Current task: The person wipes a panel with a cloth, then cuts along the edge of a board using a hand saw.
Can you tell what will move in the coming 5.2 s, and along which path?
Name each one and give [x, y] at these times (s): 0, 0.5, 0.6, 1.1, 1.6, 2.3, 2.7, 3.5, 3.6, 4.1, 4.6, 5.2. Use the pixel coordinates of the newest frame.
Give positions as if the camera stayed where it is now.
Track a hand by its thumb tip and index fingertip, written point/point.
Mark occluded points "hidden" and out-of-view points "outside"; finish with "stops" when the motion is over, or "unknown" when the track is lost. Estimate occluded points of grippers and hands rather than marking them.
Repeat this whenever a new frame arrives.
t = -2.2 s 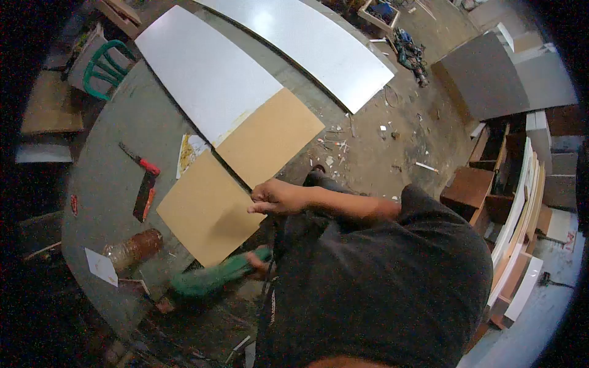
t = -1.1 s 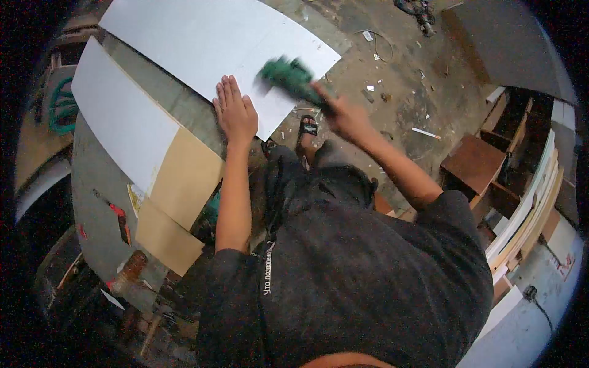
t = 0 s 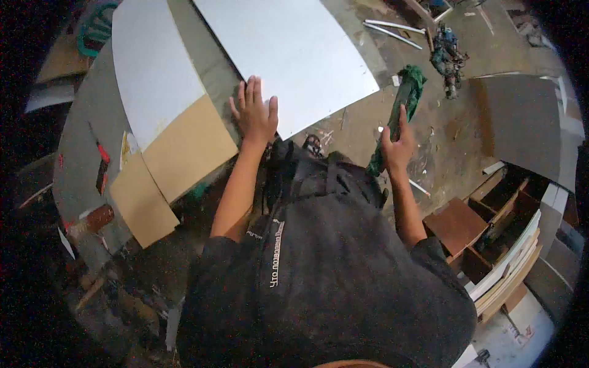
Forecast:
green cloth-wrapped block: [399, 118] [420, 139] [420, 148] [405, 158] [403, 152] [410, 134] [360, 90] [206, 98] [205, 98] [151, 123] stops
left hand: [275, 98]/[258, 78] [346, 81]/[322, 49] [355, 78]/[336, 45] [339, 72]/[326, 47] [295, 94]/[279, 70] [281, 102]/[262, 82] [282, 95]/[261, 82] [163, 223]/[162, 220] [157, 230]/[157, 231] [185, 186]/[182, 153] [133, 266]/[142, 144] [135, 319]/[103, 182]
right hand: [385, 128]/[400, 106] [414, 141]/[431, 128] [414, 147]/[430, 136] [400, 157]/[414, 145] [399, 153]/[409, 140] [403, 136]/[420, 126] [353, 108]/[371, 84] [225, 120]/[216, 92] [230, 126]/[217, 99] [134, 156]/[135, 113] [113, 281]/[90, 121] [112, 333]/[58, 108]

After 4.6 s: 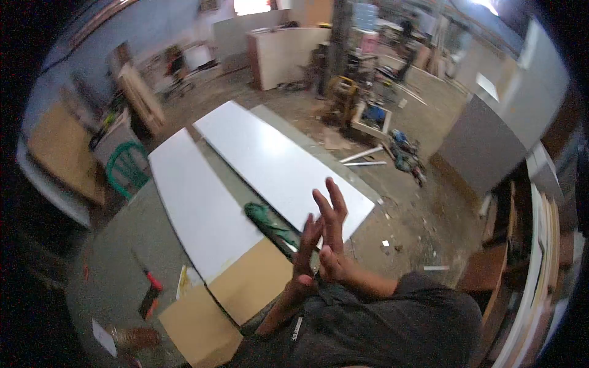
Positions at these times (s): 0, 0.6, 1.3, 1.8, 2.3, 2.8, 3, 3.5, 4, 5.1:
left hand: [296, 287]/[309, 218] [295, 330]/[288, 232] [271, 287]/[265, 210] [281, 280]/[272, 218] [297, 276]/[274, 224] [320, 275]/[292, 226] [318, 271]/[286, 225] [293, 258]/[276, 223] [272, 259]/[274, 227] [289, 251]/[296, 240]
right hand: [321, 254]/[319, 190] [341, 249]/[326, 177] [310, 223]/[320, 205] [301, 231]/[302, 227] [301, 231]/[304, 227] [306, 229]/[309, 228] [311, 230]/[313, 228] [317, 232]/[317, 232] [308, 237]/[308, 237] [313, 258]/[309, 254]

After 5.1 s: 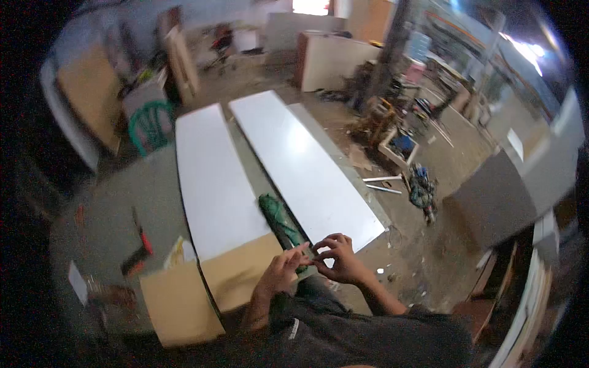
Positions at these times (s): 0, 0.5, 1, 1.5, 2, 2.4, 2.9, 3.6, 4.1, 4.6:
small tan sheet with dark back: [180, 304] [180, 304] [180, 304] [183, 304] [177, 308] [159, 302] [178, 276] [184, 303] [185, 303] [181, 310]
left hand: [300, 252]/[306, 244] [320, 251]/[314, 242] [245, 283]/[224, 280] [188, 335]/[194, 330] [177, 336]/[182, 331] [164, 346]/[168, 337] [196, 313]/[190, 302] [181, 343]/[172, 328] [174, 341]/[172, 346] [175, 343]/[176, 349]
right hand: [318, 265]/[315, 261] [319, 266]/[316, 265] [306, 273]/[304, 269] [259, 283]/[256, 285] [251, 302]/[251, 302] [256, 272]/[253, 269] [238, 270]/[234, 271] [197, 268]/[195, 259] [152, 256]/[157, 239] [162, 244]/[160, 247]

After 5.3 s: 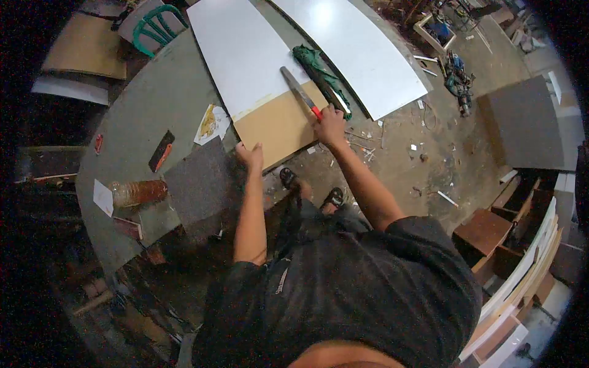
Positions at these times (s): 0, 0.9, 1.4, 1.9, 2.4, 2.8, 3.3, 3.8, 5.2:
green cloth-wrapped block: [322, 79] [322, 79] [322, 79] [322, 79] [346, 102] [287, 183] [276, 201] [266, 192] [356, 143]
red-handled metal file: [302, 94] [342, 147] [361, 146] [280, 107] [276, 129] stops
long white panel with tan end: [253, 74] [280, 118] [287, 125] [279, 128] [289, 137] [291, 142] [296, 148] [300, 151] [302, 147]
left hand: [258, 141]/[244, 140] [281, 203]/[272, 202] [287, 214]/[285, 212] [284, 211]/[283, 211] [277, 208]/[279, 205] [255, 210]/[281, 194] [250, 218]/[270, 197] [268, 210]/[281, 196] [289, 190]/[285, 189]
right hand: [315, 121]/[322, 112] [354, 177]/[357, 167] [354, 168]/[361, 161] [299, 113]/[307, 105] [340, 117]/[340, 100] [308, 209]/[292, 186] [289, 216]/[273, 197] [276, 210]/[267, 189] [361, 165]/[360, 144]

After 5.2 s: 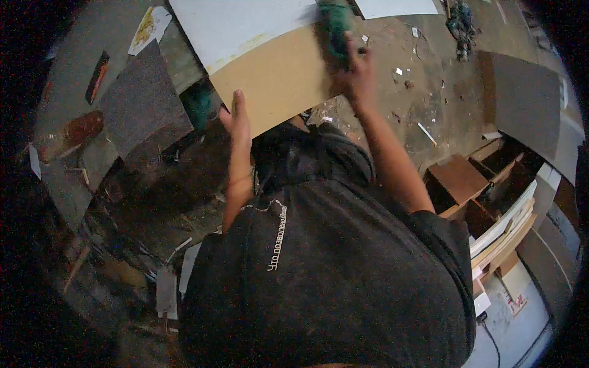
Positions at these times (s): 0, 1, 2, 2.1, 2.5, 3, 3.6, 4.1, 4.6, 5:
green cloth-wrapped block: [337, 39] [204, 37] [122, 66] stops
red-handled metal file: outside outside outside outside [328, 23] [332, 59] [393, 75] [383, 49] [387, 92] [398, 127]
long white panel with tan end: [262, 39] [220, 4] [220, 4] [220, 4] [220, 4] [220, 4] [248, 7] [256, 18] [251, 43] [262, 39]
left hand: [239, 91]/[235, 91] [176, 206]/[186, 191] [109, 192]/[114, 161] [107, 179]/[107, 151] [107, 160]/[110, 143] [189, 162]/[198, 162] [229, 55]/[184, 73] [239, 81]/[230, 86] [229, 111]/[219, 109] [309, 53]/[304, 37]
right hand: [341, 66]/[343, 38] [185, 39]/[188, 16] outside [317, 8]/[319, 6] [329, 81]/[335, 77] [350, 107]/[347, 100] [372, 112]/[373, 108] [341, 87]/[350, 85] [351, 122]/[358, 118] [376, 140]/[377, 123]

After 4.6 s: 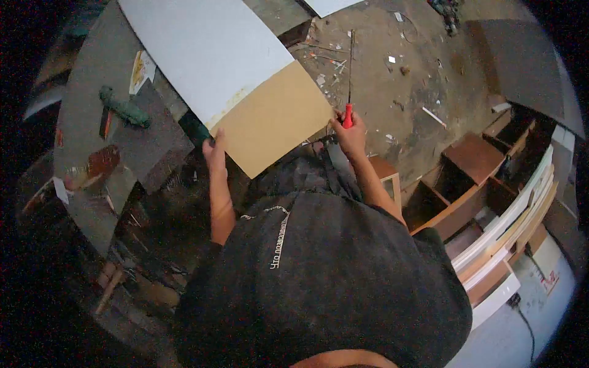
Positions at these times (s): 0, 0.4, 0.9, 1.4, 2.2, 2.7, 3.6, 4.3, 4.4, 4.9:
red-handled metal file: [350, 83] [351, 112] [311, 65] [304, 52] [303, 52] [305, 52] [312, 68] [311, 50] [310, 53] [315, 66]
long white panel with tan end: [225, 69] [225, 67] [217, 41] [216, 31] [218, 28] [222, 30] [228, 29] [242, 25] [239, 28] [237, 32]
left hand: [221, 131]/[215, 131] [270, 67]/[262, 54] [297, 46]/[295, 36] [286, 67]/[291, 46] [291, 52]/[289, 49] [296, 49]/[288, 53] [303, 68]/[297, 62] [304, 51]/[298, 50] [304, 52]/[296, 52] [305, 55]/[298, 56]
right hand: [332, 119]/[340, 114] [352, 132]/[353, 115] [332, 105]/[327, 98] [327, 97]/[323, 93] [327, 92]/[322, 92] [321, 86]/[318, 87] [319, 100]/[317, 97] [318, 93]/[316, 92] [318, 91]/[316, 91] [322, 94]/[320, 96]

